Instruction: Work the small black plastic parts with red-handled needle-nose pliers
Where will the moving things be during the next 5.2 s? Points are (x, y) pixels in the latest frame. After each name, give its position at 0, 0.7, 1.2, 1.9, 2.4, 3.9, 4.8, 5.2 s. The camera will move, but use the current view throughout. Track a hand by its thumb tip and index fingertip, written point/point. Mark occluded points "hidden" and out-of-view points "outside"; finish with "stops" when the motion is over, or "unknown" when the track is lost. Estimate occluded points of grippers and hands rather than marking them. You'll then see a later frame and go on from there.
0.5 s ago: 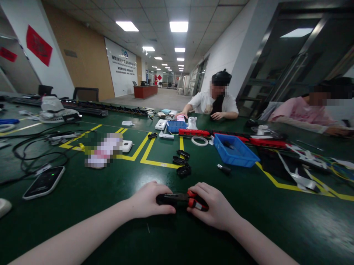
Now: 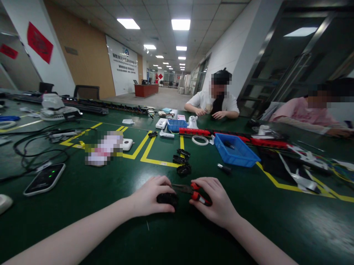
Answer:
red-handled needle-nose pliers: (195, 194) (201, 198) (200, 201) (197, 198) (196, 201) stops
small black plastic part: (167, 199) (168, 195) (169, 194) (166, 196) (173, 216) stops
left hand: (173, 211)/(176, 195) (164, 202)/(178, 179) (159, 194)/(175, 178) (173, 204)/(173, 179) (179, 230)/(185, 201) (178, 228)/(183, 204) stops
right hand: (191, 197)/(191, 183) (203, 195)/(195, 189) (194, 198)/(195, 193) (197, 190)/(198, 197) (192, 196)/(196, 199) (194, 193)/(195, 196) stops

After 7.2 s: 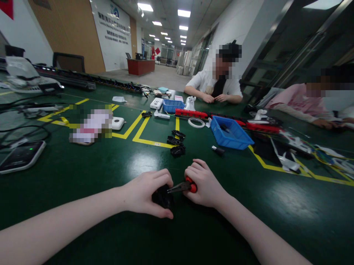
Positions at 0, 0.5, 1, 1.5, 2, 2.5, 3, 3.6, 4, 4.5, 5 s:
left hand: (173, 218)/(169, 191) (171, 211)/(169, 190) (172, 213)/(169, 191) (169, 211)/(173, 187) (170, 214)/(174, 188) (172, 212)/(176, 184) (173, 211)/(172, 190) (173, 211)/(170, 192) (174, 208)/(171, 191) (173, 211)/(171, 191) (173, 212)/(170, 191)

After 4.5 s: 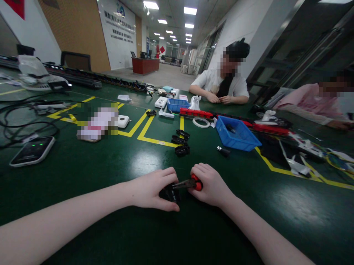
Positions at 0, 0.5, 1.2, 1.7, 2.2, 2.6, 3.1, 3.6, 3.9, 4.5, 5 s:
left hand: (178, 211)/(175, 191) (178, 212)/(175, 191) (178, 211)/(175, 191) (181, 210)/(175, 189) (179, 208)/(177, 190) (178, 205)/(179, 190) (178, 205)/(177, 190) (179, 206)/(175, 190) (175, 205)/(179, 181) (172, 210)/(183, 183) (177, 212)/(187, 176)

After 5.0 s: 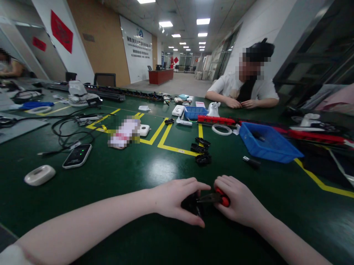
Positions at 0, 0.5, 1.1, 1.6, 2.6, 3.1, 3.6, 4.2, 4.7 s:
red-handled needle-nose pliers: (220, 197) (220, 198) (219, 198) (219, 196) (223, 191) (220, 195) stops
left hand: (203, 229)/(211, 189) (204, 232)/(210, 195) (199, 229)/(211, 194) (200, 228)/(210, 191) (202, 215)/(199, 197) (203, 221)/(198, 202) (200, 220)/(205, 192) (198, 223)/(207, 185) (200, 221)/(204, 189)
right hand: (214, 197)/(218, 197) (215, 197)/(218, 198) (214, 198)/(218, 198) (214, 196)/(216, 194) (215, 191)/(218, 186) (212, 195)/(216, 191) (212, 197)/(219, 195) stops

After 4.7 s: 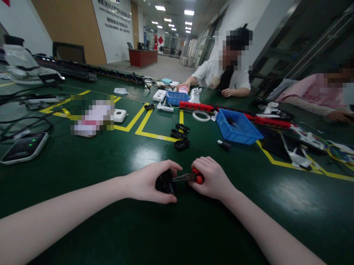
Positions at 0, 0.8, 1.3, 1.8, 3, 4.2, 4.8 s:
left hand: (175, 200)/(181, 171) (174, 196)/(181, 178) (176, 200)/(180, 179) (177, 202)/(180, 181) (175, 200)/(184, 171) (176, 201)/(179, 175) (176, 204)/(180, 184)

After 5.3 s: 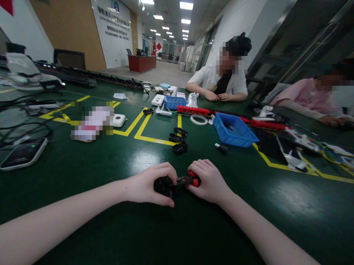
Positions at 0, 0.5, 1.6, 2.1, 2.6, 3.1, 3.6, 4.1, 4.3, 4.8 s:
red-handled needle-nose pliers: (192, 179) (193, 178) (193, 178) (195, 170) (197, 170) (199, 173) (207, 178) (208, 183) (205, 184) (202, 187)
small black plastic part: (164, 187) (164, 185) (164, 185) (164, 179) (164, 179) (164, 178) stops
left hand: (174, 207)/(175, 187) (173, 203)/(180, 178) (175, 204)/(174, 185) (173, 191)/(171, 176) (173, 189)/(173, 176) (165, 182)/(175, 174) (166, 183)/(172, 172) (170, 183)/(175, 174) (171, 183)/(174, 176) (170, 183)/(173, 173)
right hand: (187, 181)/(190, 178) (187, 179)/(190, 176) (187, 179)/(191, 177) (185, 172)/(190, 163) (193, 176)/(194, 158) (203, 183)/(203, 164) (211, 187)/(212, 168) (214, 192)/(214, 169) (213, 194)/(212, 170) (208, 197)/(208, 173)

